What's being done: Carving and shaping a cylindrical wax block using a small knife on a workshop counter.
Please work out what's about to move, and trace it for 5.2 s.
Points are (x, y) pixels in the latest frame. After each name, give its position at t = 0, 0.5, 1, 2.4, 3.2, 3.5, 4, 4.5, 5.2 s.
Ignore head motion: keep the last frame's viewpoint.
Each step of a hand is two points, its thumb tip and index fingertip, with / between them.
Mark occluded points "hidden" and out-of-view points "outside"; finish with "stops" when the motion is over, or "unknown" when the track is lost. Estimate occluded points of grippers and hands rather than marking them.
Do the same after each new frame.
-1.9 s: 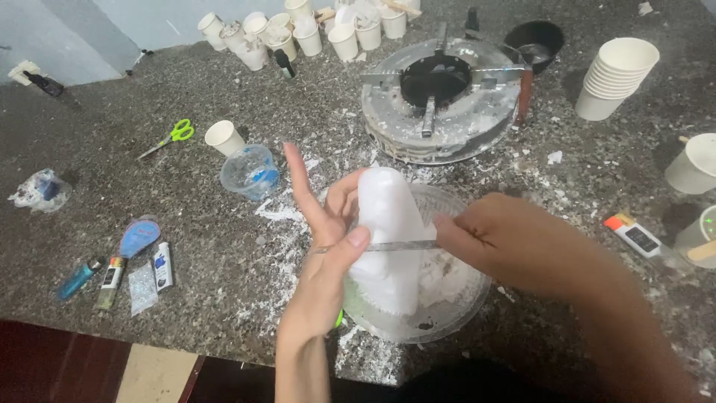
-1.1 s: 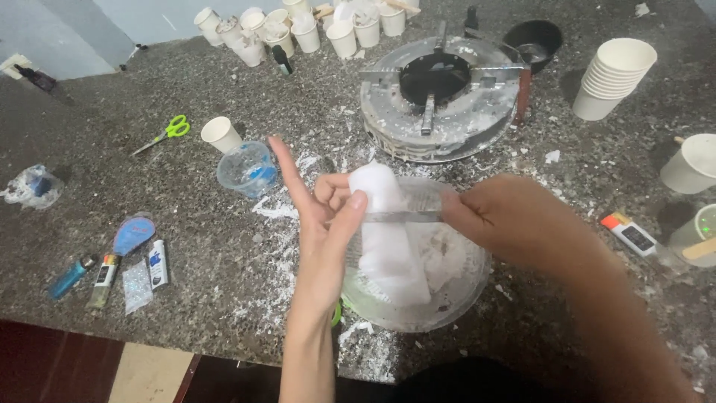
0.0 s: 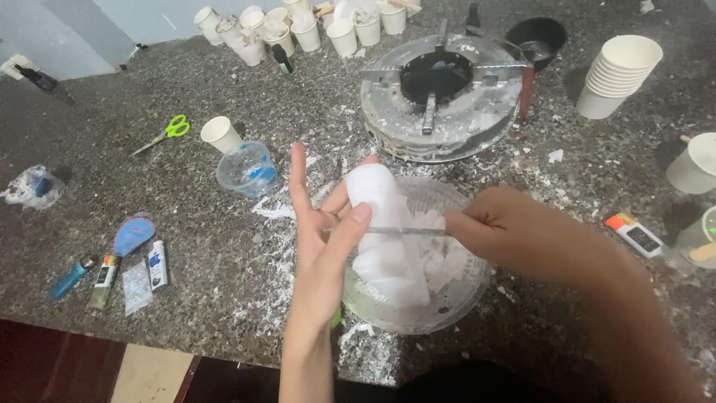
small knife with yellow handle: (443, 232) (437, 221) (428, 202) (427, 191) (417, 225) (416, 233) (423, 231) (427, 235) (428, 235)
left hand: (366, 206)/(291, 147) (369, 200)/(288, 136) (354, 190)/(291, 132) (309, 214)/(306, 137) (305, 237)/(288, 142) (318, 219)/(286, 144) (331, 220)/(292, 142) (328, 237)/(283, 142) (334, 233)/(280, 148)
right hand: (442, 226)/(491, 255) (437, 212)/(485, 249) (435, 186)/(481, 227) (428, 206)/(413, 223) (418, 220)/(419, 224) (412, 227)/(423, 226) (416, 229)/(450, 232) (415, 236)/(462, 240) (416, 236)/(464, 237)

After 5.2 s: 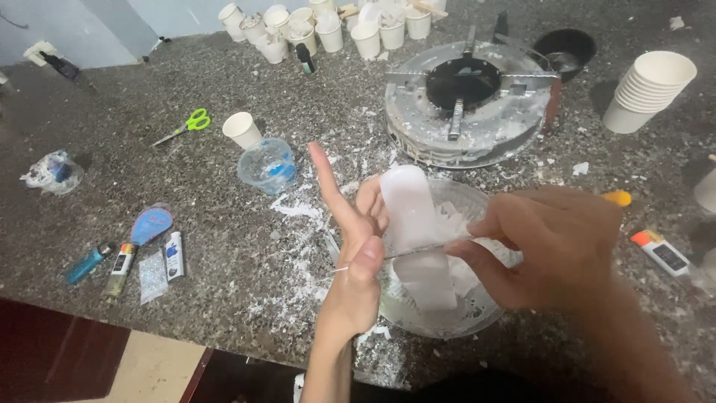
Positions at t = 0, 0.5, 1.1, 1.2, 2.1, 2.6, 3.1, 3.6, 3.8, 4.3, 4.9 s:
white wax block: (416, 237) (414, 237) (404, 253) (400, 258) (399, 263) (381, 270) (387, 266) (393, 262) (391, 264) (375, 273) (384, 264)
small knife with yellow handle: (459, 242) (460, 236) (463, 230) (464, 227) (462, 211) (456, 206) (448, 203) (457, 201) (460, 205) (477, 233) (474, 235)
left hand: (374, 235)/(312, 147) (368, 244)/(310, 152) (369, 241)/(308, 152) (363, 251)/(306, 149) (363, 219)/(300, 149) (353, 230)/(273, 157) (350, 224)/(280, 151) (325, 235)/(303, 157) (321, 244)/(307, 155) (309, 292)/(291, 168) (330, 263)/(309, 166)
right hand: (448, 243)/(495, 246) (451, 239)/(488, 236) (455, 241)/(478, 229) (461, 233)/(484, 224) (458, 209)/(484, 213) (452, 203)/(476, 207) (446, 203)/(473, 208) (454, 198)/(472, 209) (466, 202)/(476, 216) (501, 222)/(501, 243) (491, 226)/(493, 240)

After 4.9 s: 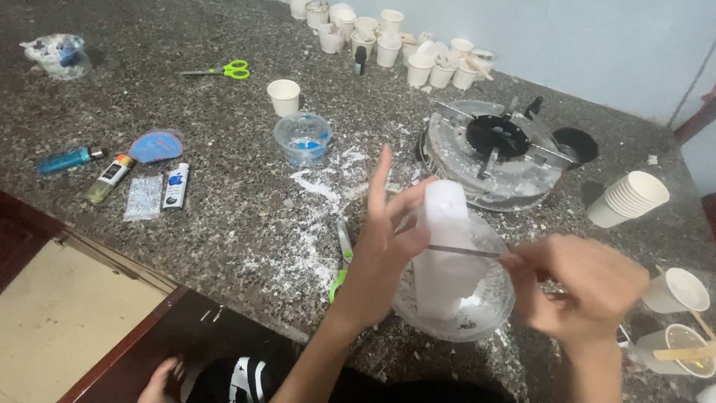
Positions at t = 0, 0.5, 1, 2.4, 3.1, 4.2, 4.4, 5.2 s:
small knife with yellow handle: (501, 256) (500, 257) (496, 255) (499, 260) (497, 251) (486, 232) (492, 236) (509, 244)
left hand: (435, 224)/(384, 148) (434, 224)/(384, 146) (427, 227)/(377, 147) (432, 228)/(446, 181) (418, 220)/(382, 152) (415, 213)/(424, 171) (411, 204)/(439, 181) (393, 205)/(440, 186)
right hand: (522, 252)/(514, 266) (519, 250)/(509, 259) (510, 245)/(503, 256) (519, 254)/(510, 266) (516, 247)/(506, 257) (492, 229)/(495, 242) (507, 224)/(498, 238) (522, 242)/(521, 260)

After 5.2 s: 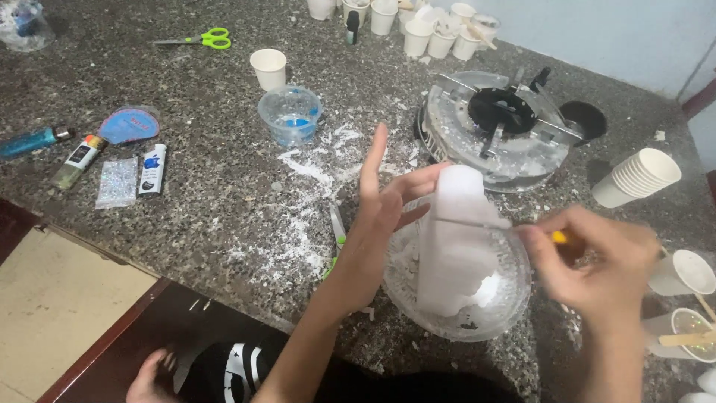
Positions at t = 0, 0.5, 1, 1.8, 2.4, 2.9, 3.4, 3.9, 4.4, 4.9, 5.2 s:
small knife with yellow handle: (517, 229) (519, 226) (521, 219) (552, 209) (515, 222) (511, 247) (517, 246) (519, 239) (517, 235) (515, 231) (524, 249)
left hand: (394, 193)/(446, 168) (391, 193)/(444, 165) (390, 195)/(443, 168) (388, 192)/(445, 173) (390, 198)/(443, 172) (419, 232)/(445, 170) (438, 222)/(437, 157) (436, 217)/(427, 143) (432, 215)/(404, 136) (439, 220)/(455, 171) (457, 238)/(451, 162)
right hand: (532, 228)/(530, 247) (530, 225)/(533, 246) (530, 218)/(540, 229) (561, 204)/(569, 225) (523, 219)/(529, 232) (528, 225)/(513, 251) (533, 230)/(553, 289) (533, 222)/(557, 279) (536, 216)/(541, 271) (531, 208)/(546, 274) (546, 228)/(558, 282)

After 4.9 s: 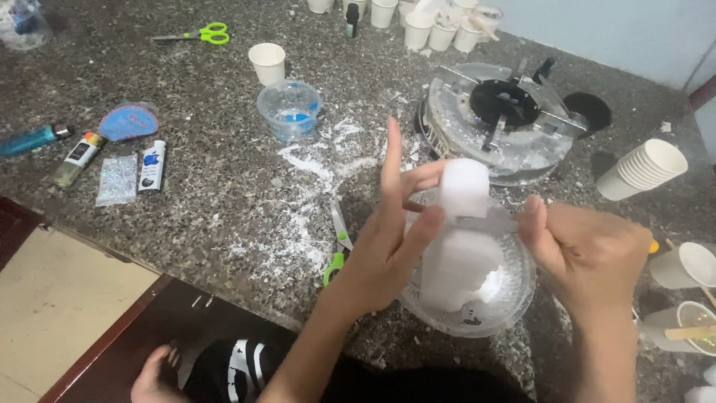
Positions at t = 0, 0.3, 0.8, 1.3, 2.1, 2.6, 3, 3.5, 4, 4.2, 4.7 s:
white wax block: (461, 235) (464, 233) (463, 232) (460, 233) (457, 234) (462, 232) (465, 232) (465, 230) (467, 233) (464, 233) (475, 228)
small knife with yellow handle: (519, 225) (529, 243) (524, 244) (520, 240) (514, 235) (510, 232) (508, 229) (509, 224) (503, 213) (499, 209) (499, 202)
left hand: (442, 213)/(457, 163) (460, 232)/(454, 154) (459, 223)/(460, 161) (450, 219)/(392, 122) (442, 210)/(396, 121) (463, 203)/(460, 153) (457, 200)/(470, 161) (458, 194)/(465, 154) (466, 184)/(466, 158) (455, 172)/(456, 158) (460, 172)/(472, 164)
right hand: (535, 201)/(552, 268) (551, 220)/(564, 276) (546, 213)/(531, 264) (556, 220)/(544, 268) (544, 217)/(530, 256) (543, 210)/(544, 264) (545, 209)/(538, 256) (537, 201)/(535, 251) (520, 183)/(524, 242) (515, 181)/(522, 231) (515, 185)/(522, 232)

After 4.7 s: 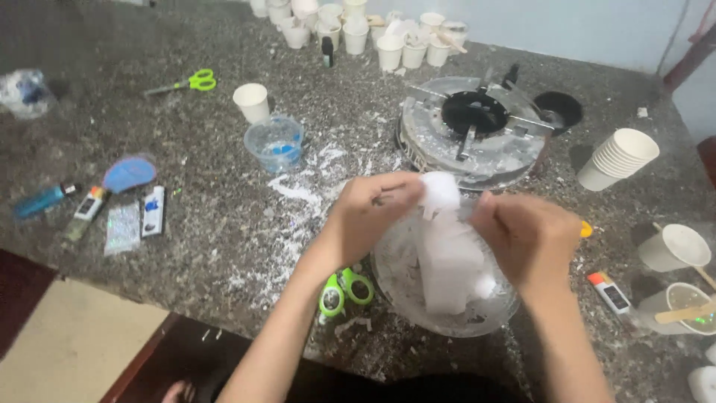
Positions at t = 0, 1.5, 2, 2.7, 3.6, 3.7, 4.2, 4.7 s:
white wax block: (446, 241) (461, 253) (454, 246) (433, 256) (431, 254) (434, 253) (434, 251) (444, 252)
small knife with yellow handle: (474, 210) (501, 220) (532, 201) (460, 221) (477, 237) stops
left hand: (425, 192)/(438, 181) (400, 228)/(423, 177) (410, 223)/(426, 187) (391, 248)/(419, 168) (391, 264)/(415, 175) (394, 266)/(414, 178) (408, 255)/(386, 178) (420, 241)/(428, 187)
right hand: (486, 194)/(499, 237) (504, 188)/(498, 242) (528, 185)/(510, 223) (456, 203)/(502, 247) (471, 214)/(526, 251) (471, 214)/(525, 251) (474, 216)/(516, 256) (468, 215)/(518, 256)

